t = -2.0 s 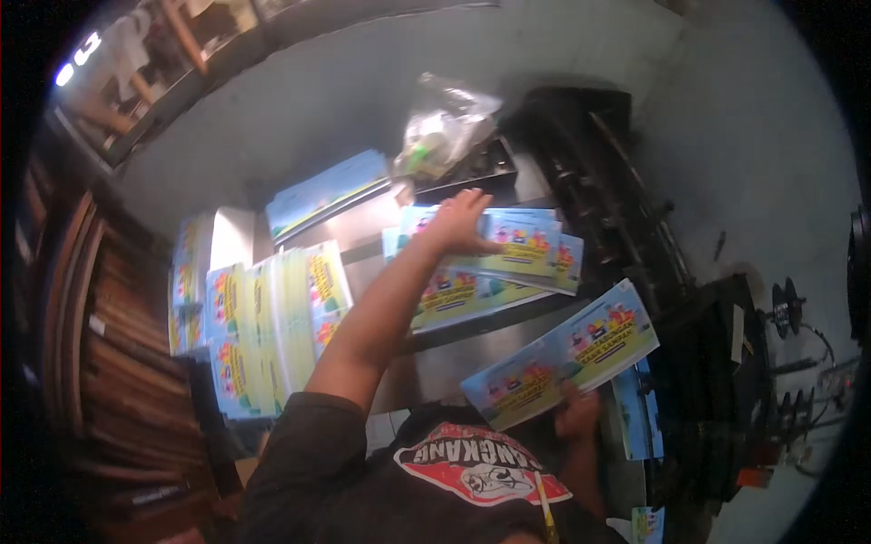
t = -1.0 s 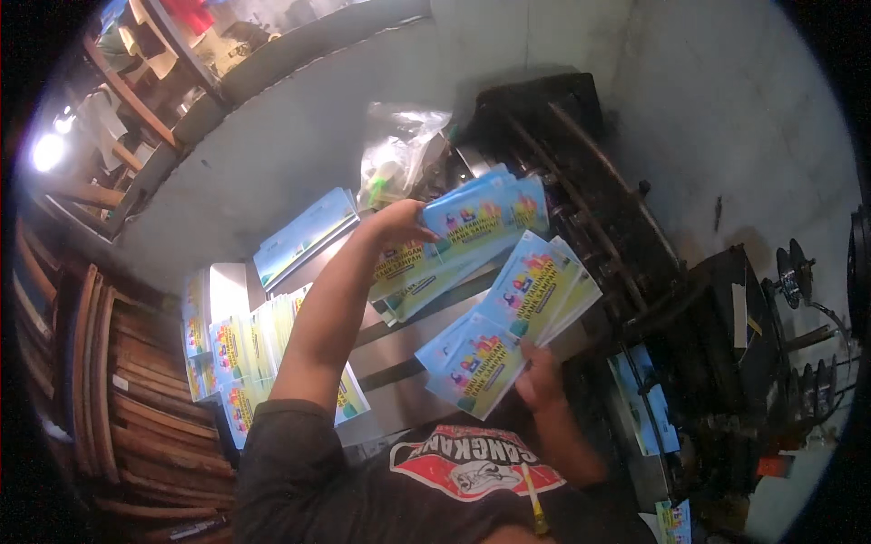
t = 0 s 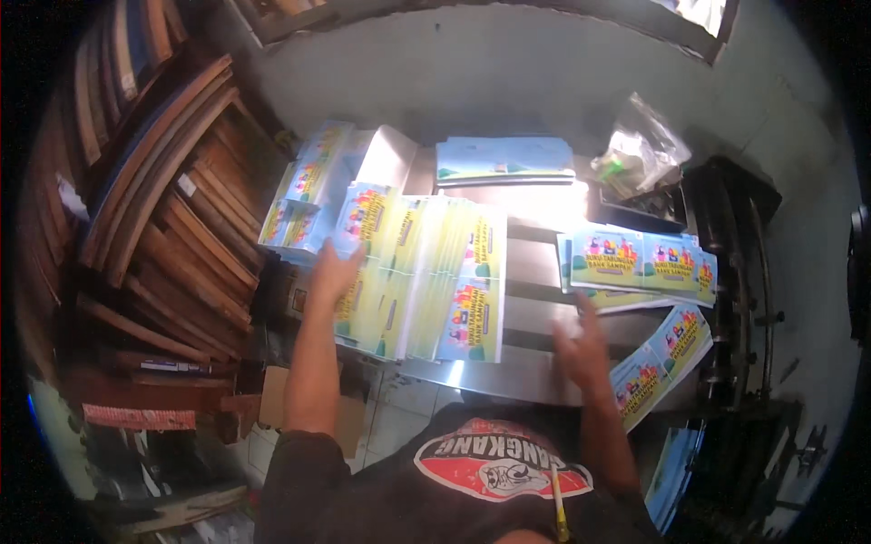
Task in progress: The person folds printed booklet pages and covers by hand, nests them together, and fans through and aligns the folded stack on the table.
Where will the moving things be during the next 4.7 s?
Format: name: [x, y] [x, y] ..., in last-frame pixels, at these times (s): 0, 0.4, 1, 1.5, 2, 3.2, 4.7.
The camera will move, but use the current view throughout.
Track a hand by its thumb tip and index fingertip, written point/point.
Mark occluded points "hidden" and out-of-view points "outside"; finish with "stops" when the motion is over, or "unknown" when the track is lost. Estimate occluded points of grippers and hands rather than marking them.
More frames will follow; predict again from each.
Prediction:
thick stack of printed booklets: [422, 276] [422, 276] [465, 287] [509, 332] [552, 356] [587, 383] [607, 399]
blue and yellow booklet: hidden hidden hidden hidden [412, 298] [508, 335] hidden
blue and yellow booklet: hidden hidden hidden hidden hidden [382, 227] [502, 323]
left hand: [359, 250]/[333, 242] [384, 271]/[383, 261] [461, 297]/[462, 283] [477, 318]/[481, 320] [399, 292]/[398, 270] [359, 205]/[358, 209] [519, 337]/[504, 296]
right hand: [552, 324]/[580, 294] [491, 299]/[519, 261] [502, 300]/[532, 256] [568, 352]/[531, 324] [569, 361]/[549, 331] [601, 369]/[593, 339] [618, 374]/[609, 350]

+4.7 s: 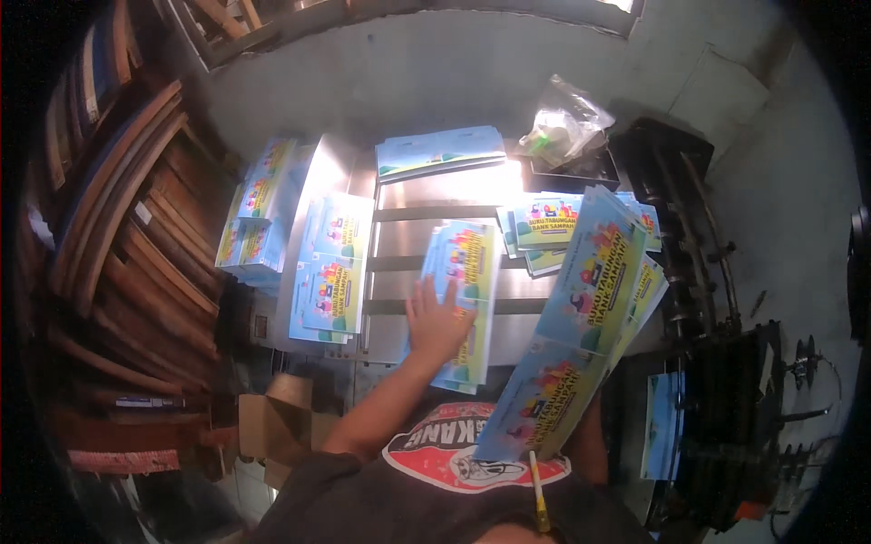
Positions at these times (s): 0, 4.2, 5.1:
thick stack of printed booklets: [572, 337] [516, 318] [558, 330]
left hand: [475, 312]/[453, 277] [487, 325]/[484, 320] [356, 251]/[362, 266]
right hand: [579, 323]/[565, 304] [557, 327]/[537, 311] [576, 331]/[558, 309]

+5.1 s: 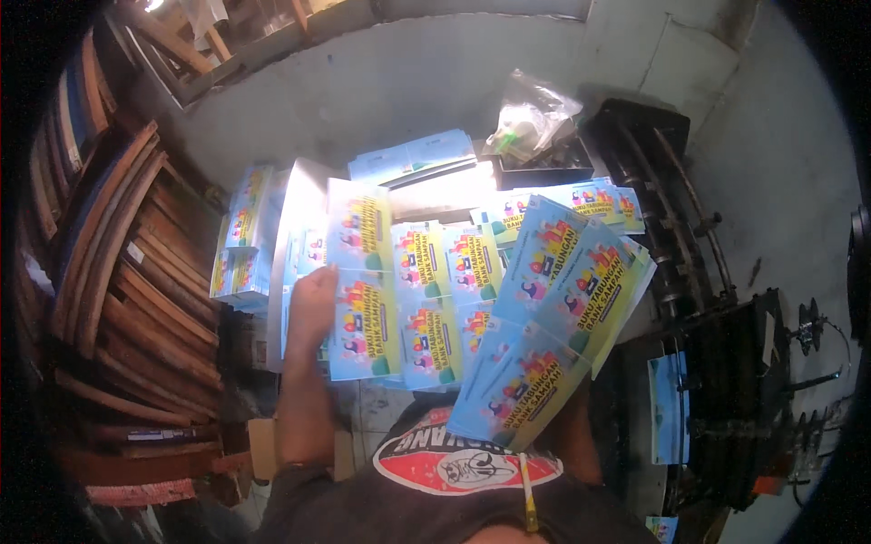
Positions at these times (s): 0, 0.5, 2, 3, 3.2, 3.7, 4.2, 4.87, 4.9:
thick stack of printed booklets: [544, 326] [556, 328] [531, 316] [476, 313] [472, 311] [513, 304] [509, 305] [360, 289] [356, 287]
blue and yellow booklet: [362, 279] [424, 303] [382, 284] hidden hidden hidden hidden hidden hidden
blue and yellow booklet: hidden hidden hidden hidden hidden [386, 286] [441, 299] [474, 303] [472, 303]
left hand: [336, 270]/[345, 283] [405, 302]/[384, 273] [453, 341]/[455, 308] [391, 298]/[380, 280] [431, 321]/[430, 328] [366, 282]/[365, 302] [422, 304]/[396, 283] [339, 309]/[355, 295] [328, 309]/[347, 296]
right hand: [562, 326]/[542, 305] [574, 328]/[557, 305] [569, 326]/[542, 313] [512, 331]/[494, 304] [517, 334]/[495, 303] [545, 319]/[518, 304] [536, 324]/[512, 312] [484, 334]/[523, 302] [482, 341]/[526, 307]

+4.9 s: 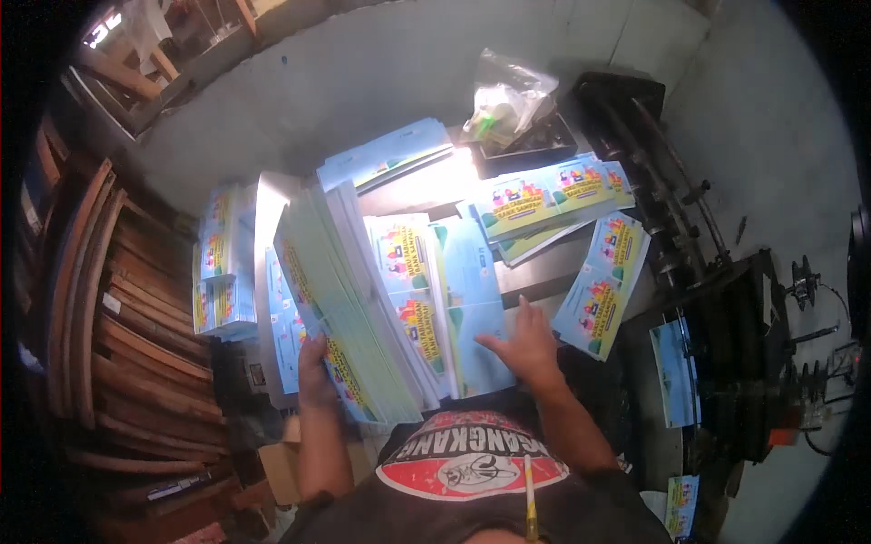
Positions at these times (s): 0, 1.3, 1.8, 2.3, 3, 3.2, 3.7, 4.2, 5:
thick stack of printed booklets: [351, 306] [347, 305] [413, 307] [495, 296] [525, 284] [518, 288] [570, 292] [584, 293] [560, 286]
blue and yellow booklet: hidden hidden hidden [382, 268] [429, 295] [446, 289] [489, 283] [485, 263] [349, 279]
left hand: [326, 335]/[342, 316] [351, 329]/[349, 316] [360, 309]/[372, 295] [347, 275]/[380, 282] [363, 297]/[366, 304] [433, 299]/[381, 273] [510, 312]/[482, 274] [456, 283]/[428, 261] [281, 276]/[282, 284]
right hand: [488, 339]/[528, 298] [371, 348]/[355, 295] [444, 333]/[436, 294] [523, 316]/[496, 288] [563, 313]/[533, 279] [558, 320]/[530, 283] [601, 316]/[567, 290] [616, 309]/[593, 286] [589, 317]/[570, 284]

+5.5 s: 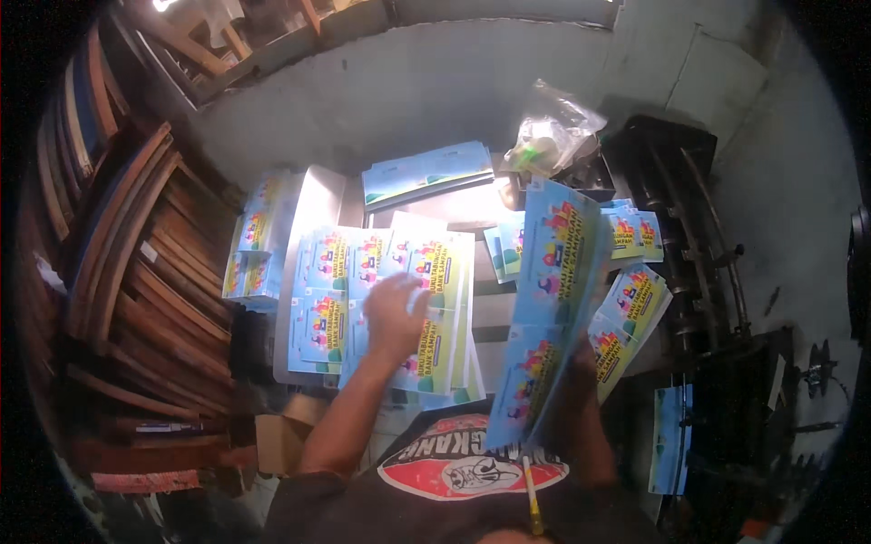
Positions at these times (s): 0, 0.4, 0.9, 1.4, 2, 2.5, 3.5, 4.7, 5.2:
thick stack of printed booklets: [547, 321] [509, 316] [560, 307] [557, 308] [538, 332] [529, 332] [539, 333] [545, 321] [524, 327]
blue and yellow booklet: hidden hidden [418, 305] [433, 327] hidden hidden hidden hidden hidden
blue and yellow booklet: hidden hidden hidden hidden hidden hidden hidden [410, 306] [445, 317]
left hand: [425, 297]/[414, 274] [456, 328]/[449, 326] [396, 312]/[392, 325] outside [428, 306]/[439, 304] [498, 328]/[504, 332] [459, 335]/[435, 352] [366, 307]/[369, 329] [491, 342]/[470, 351]
right hand: [580, 340]/[554, 319] [537, 346]/[518, 325] [580, 349]/[560, 323] [581, 350]/[566, 319] [566, 361]/[545, 333] [559, 358]/[530, 340] [554, 352]/[530, 329] [555, 346]/[538, 346] [548, 348]/[522, 326]

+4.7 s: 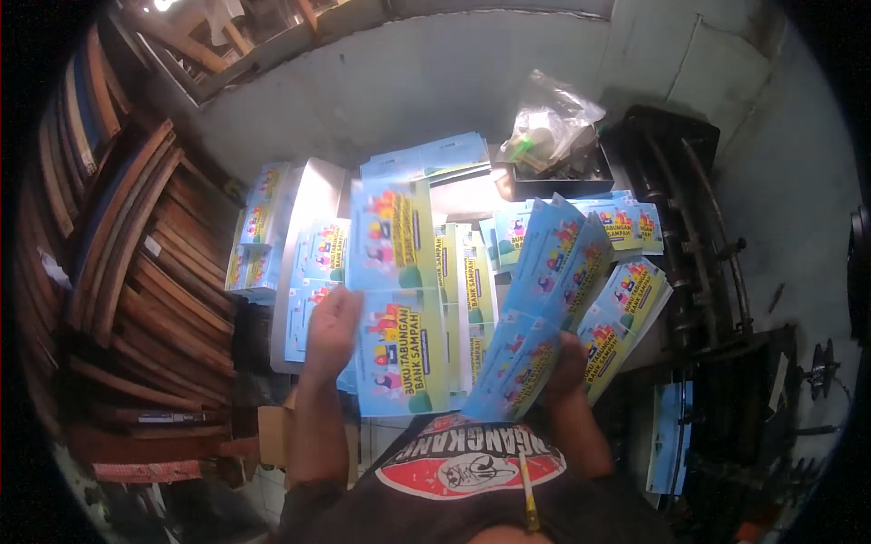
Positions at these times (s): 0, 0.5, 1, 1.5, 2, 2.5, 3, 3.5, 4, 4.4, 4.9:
thick stack of printed booklets: [540, 313] [516, 317] [546, 314] [515, 316] [532, 312] [492, 301] [483, 296] [497, 318] [481, 309] [486, 317] [479, 337]
blue and yellow booklet: [399, 292] [435, 304] hidden hidden hidden hidden hidden hidden hidden hidden hidden
blue and yellow booklet: hidden hidden [397, 309] [429, 304] hidden hidden hidden hidden hidden hidden hidden
blue and yellow booklet: hidden hidden hidden hidden hidden hidden hidden hidden [448, 370] [224, 287] [457, 276]
left hand: [356, 293]/[360, 315] [480, 331]/[459, 340] [356, 309]/[356, 331] [463, 320]/[458, 319] [423, 314]/[404, 296] [456, 327]/[456, 306] [462, 371]/[415, 293] [446, 376]/[433, 339] [376, 365]/[379, 335] [204, 330]/[204, 320] [399, 318]/[401, 304]
right hand: [551, 339]/[534, 338] [542, 340]/[517, 318] [575, 336]/[552, 332] [542, 335]/[519, 315] [555, 329]/[535, 312] [511, 331]/[518, 298] [489, 372]/[495, 313] [492, 386]/[494, 336] [523, 420]/[520, 314] [491, 409]/[502, 328] [520, 369]/[511, 324]

